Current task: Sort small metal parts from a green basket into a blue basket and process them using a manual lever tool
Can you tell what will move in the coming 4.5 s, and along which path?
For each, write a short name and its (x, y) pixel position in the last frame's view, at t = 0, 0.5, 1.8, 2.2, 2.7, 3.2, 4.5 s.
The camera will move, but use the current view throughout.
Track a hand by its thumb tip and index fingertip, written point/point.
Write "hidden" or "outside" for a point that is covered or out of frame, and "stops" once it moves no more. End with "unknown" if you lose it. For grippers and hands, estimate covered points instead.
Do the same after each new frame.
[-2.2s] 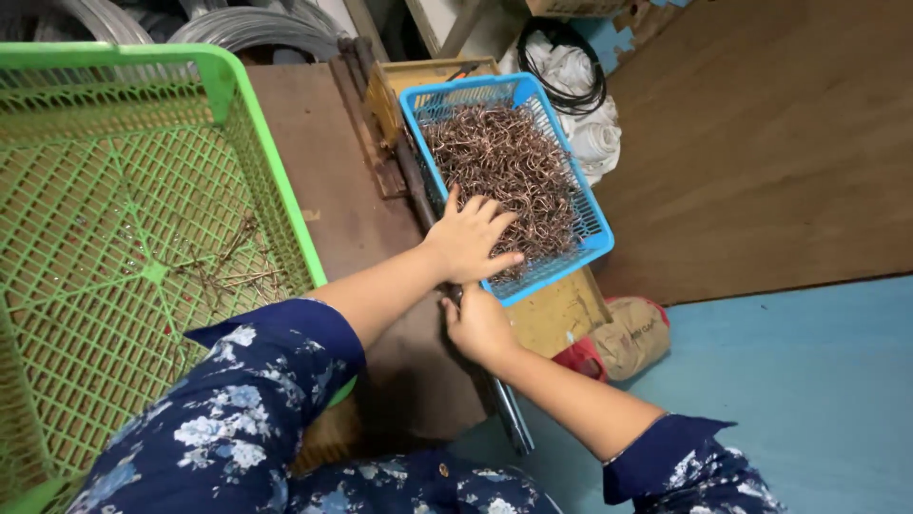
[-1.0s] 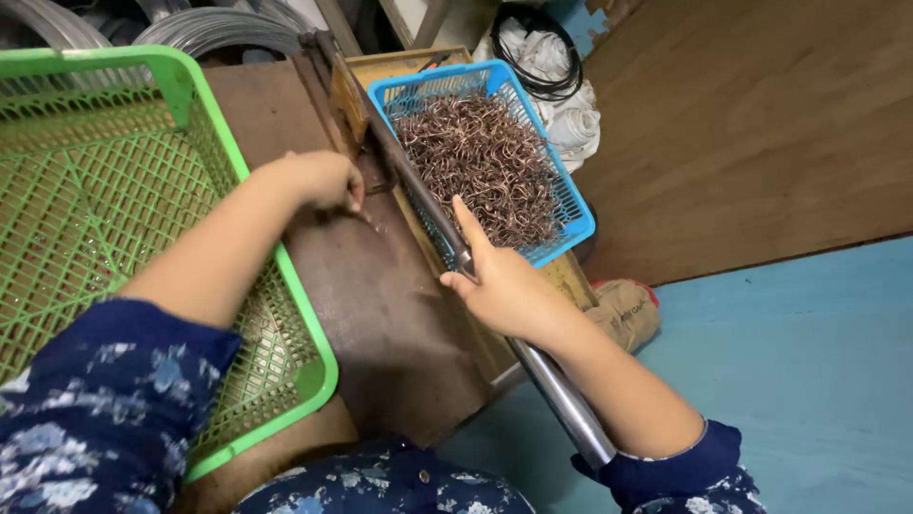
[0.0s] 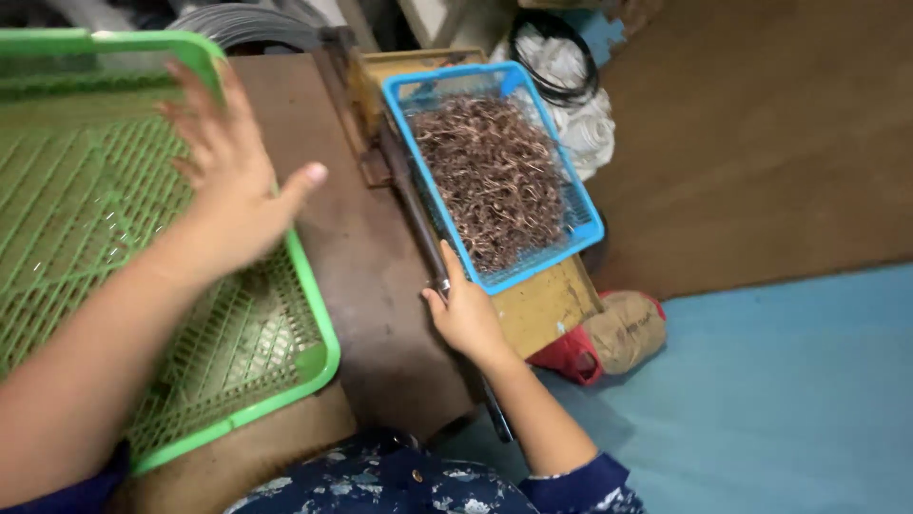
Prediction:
small bunch of copper wire pieces: hidden (221, 224) (220, 223) (220, 216) (241, 202) (338, 156) (381, 133)
left hand: (325, 161)/(224, 62) (213, 251)/(165, 228) (194, 222)/(199, 206) (222, 235)/(221, 213) (234, 233)/(233, 213) (314, 172)/(309, 172) (360, 135)/(363, 134)

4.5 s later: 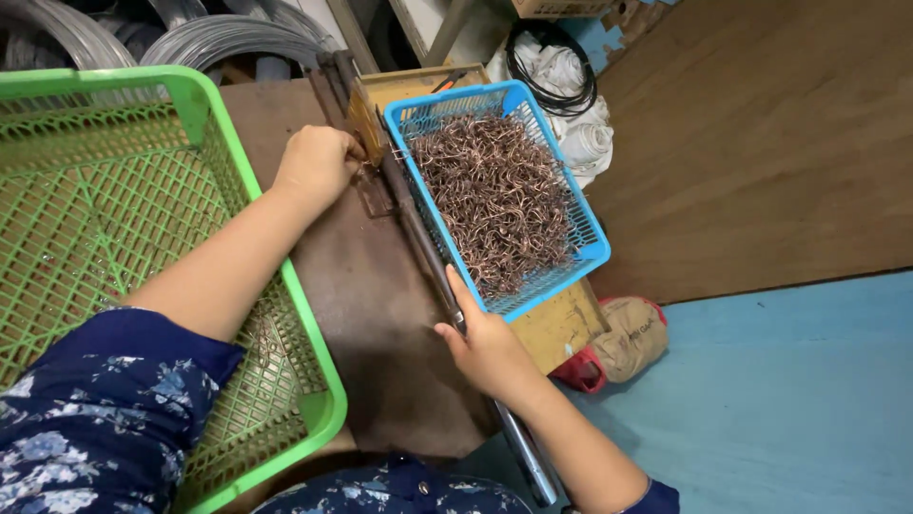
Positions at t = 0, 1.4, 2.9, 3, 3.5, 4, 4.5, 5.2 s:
long steel lever handle: (455, 311) (453, 302) (446, 305) (444, 306) (448, 315) (466, 296) (450, 315) (438, 272)
small bunch of copper wire pieces: (374, 161) (378, 167) hidden hidden (366, 169) (376, 205) (338, 312) hidden
left hand: (352, 164)/(356, 163) (521, 273)/(511, 221) (502, 273)/(503, 222) (483, 256)/(493, 210) (349, 171)/(349, 162) (367, 192)/(366, 197) (323, 297)/(315, 284) (483, 221)/(466, 174)
right hand: (441, 336)/(449, 269) (430, 328)/(458, 328) (431, 321)/(453, 317) (433, 321)/(456, 301) (437, 331)/(450, 272) (456, 319)/(467, 247) (440, 333)/(452, 278) (437, 319)/(448, 276)

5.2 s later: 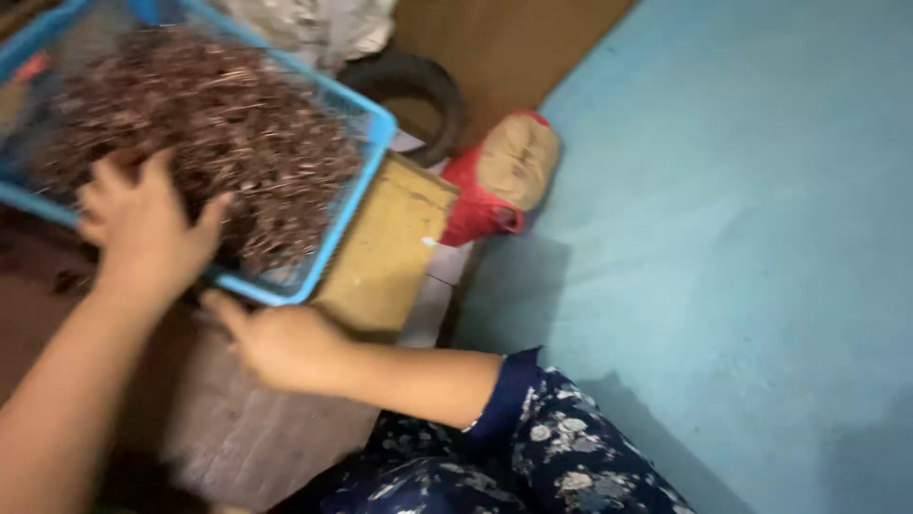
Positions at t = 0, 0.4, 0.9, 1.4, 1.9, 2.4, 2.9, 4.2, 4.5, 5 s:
long steel lever handle: (200, 297) (218, 333) (241, 341) (241, 342) (243, 343) (250, 334) (268, 305) stops
left hand: (224, 201)/(161, 157) (281, 198)/(218, 145) (281, 193)/(263, 163) (290, 195)/(273, 192) (272, 216)/(276, 169) (245, 333)/(251, 300) outside outside outside outside
right hand: (238, 343)/(217, 292) (249, 363)/(228, 309) (258, 363)/(253, 326) (250, 369)/(258, 339) (252, 368)/(240, 315) (253, 357)/(266, 343) (265, 328)/(241, 275) (262, 339)/(243, 290) stops

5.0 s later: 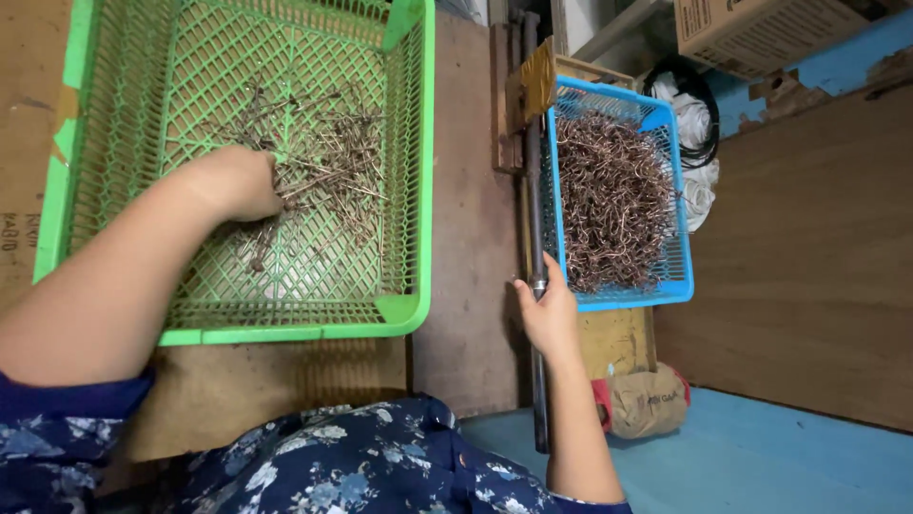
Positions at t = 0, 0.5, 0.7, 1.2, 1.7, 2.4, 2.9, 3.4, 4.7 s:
long steel lever handle: (539, 280) (539, 279) (540, 278) (539, 278) (539, 281) (541, 280) (536, 281) (536, 281) (587, 272)
small bunch of copper wire pieces: hidden hidden hidden hidden hidden hidden hidden (354, 112) (518, 118)
left hand: (274, 205)/(260, 182) (274, 195)/(281, 189) (330, 153)/(327, 107) (361, 197)/(322, 148) (332, 161)/(335, 155) (364, 164)/(367, 140) (356, 172)/(352, 174) (355, 107)/(350, 107) (481, 116)/(490, 116)
right hand: (518, 287)/(541, 257) (522, 287)/(544, 254) (522, 286)/(544, 253) (516, 285)/(540, 255) (516, 285)/(540, 256) (522, 287)/(547, 257) (520, 290)/(542, 258) (516, 290)/(539, 261) (565, 290)/(590, 230)

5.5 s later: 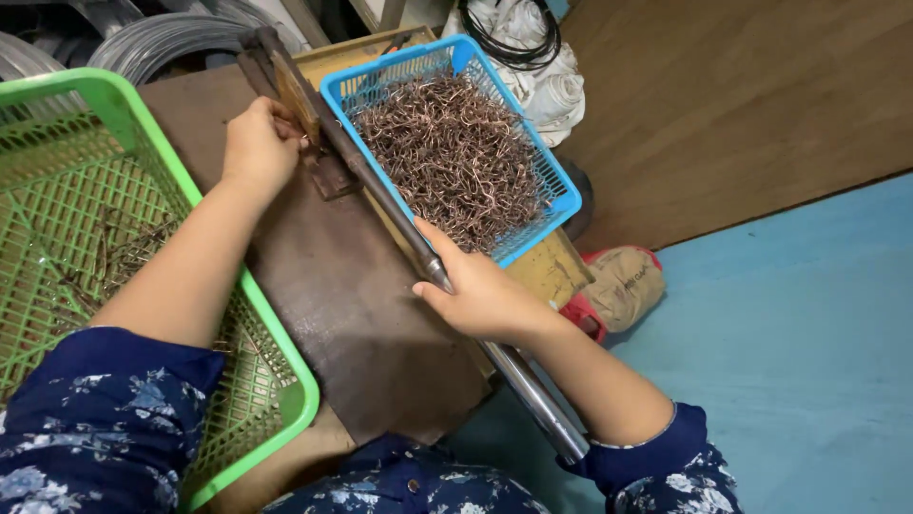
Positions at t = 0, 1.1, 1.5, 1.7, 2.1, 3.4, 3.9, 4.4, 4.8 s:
long steel lever handle: (432, 266) (422, 277) (422, 275) (422, 279) (417, 280) (415, 281) (433, 272) (423, 291) (418, 291)
small bunch of copper wire pieces: (297, 134) (310, 143) (310, 143) (310, 143) hidden hidden (323, 180) (303, 261) hidden
left hand: (299, 146)/(289, 125) (293, 163)/(277, 128) (480, 234)/(465, 171) (481, 236)/(462, 178) (484, 248)/(470, 189) (309, 164)/(275, 110) (306, 174)/(308, 176) (274, 252)/(264, 245) (340, 167)/(243, 91)
right hand: (423, 298)/(417, 224) (415, 301)/(414, 242) (414, 300)/(424, 265) (412, 313)/(427, 269) (414, 309)/(426, 284) (417, 311)/(408, 251) (431, 304)/(413, 226) (431, 319)/(422, 252) (425, 316)/(417, 254)

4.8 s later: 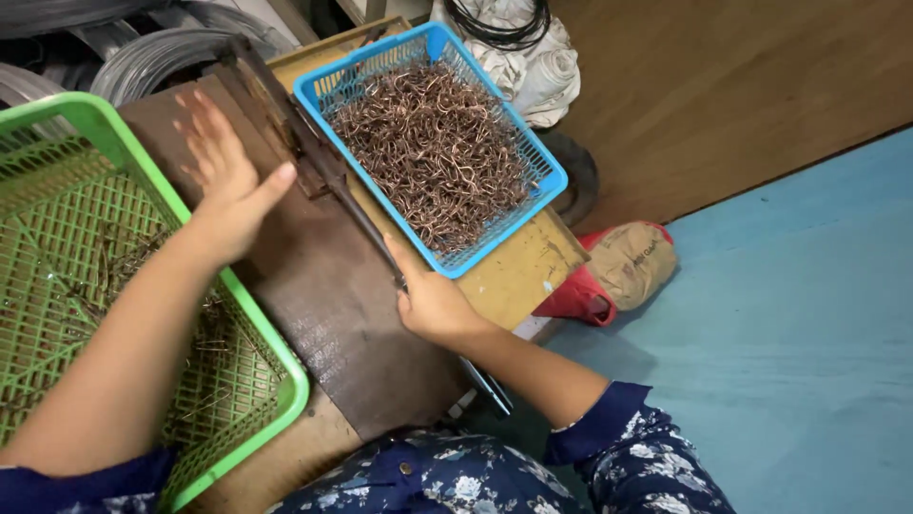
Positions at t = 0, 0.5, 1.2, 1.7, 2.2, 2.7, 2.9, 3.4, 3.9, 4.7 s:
long steel lever handle: (398, 274) (395, 267) (421, 249) (420, 254) (421, 257) (418, 257) (420, 259) (418, 262) (422, 246) (430, 234)
small bunch of copper wire pieces: hidden hidden hidden (164, 258) (140, 253) (125, 260) (146, 245) (165, 297) (190, 184) (273, 137)
left hand: (297, 156)/(198, 91) (302, 257)/(276, 198) (198, 301)/(175, 262) (168, 264)/(162, 272) (114, 254)/(118, 235) (123, 280)/(83, 235) (138, 258)/(119, 237) (175, 304)/(170, 308) (179, 204)/(182, 195) (263, 142)/(266, 138)
right hand: (406, 298)/(394, 237) (396, 289)/(382, 229) (417, 270)/(403, 208) (419, 273)/(403, 214) (420, 275)/(405, 217) (419, 277)/(403, 218) (414, 281)/(400, 220) (413, 283)/(400, 222) (416, 272)/(402, 206) (417, 259)/(406, 191)

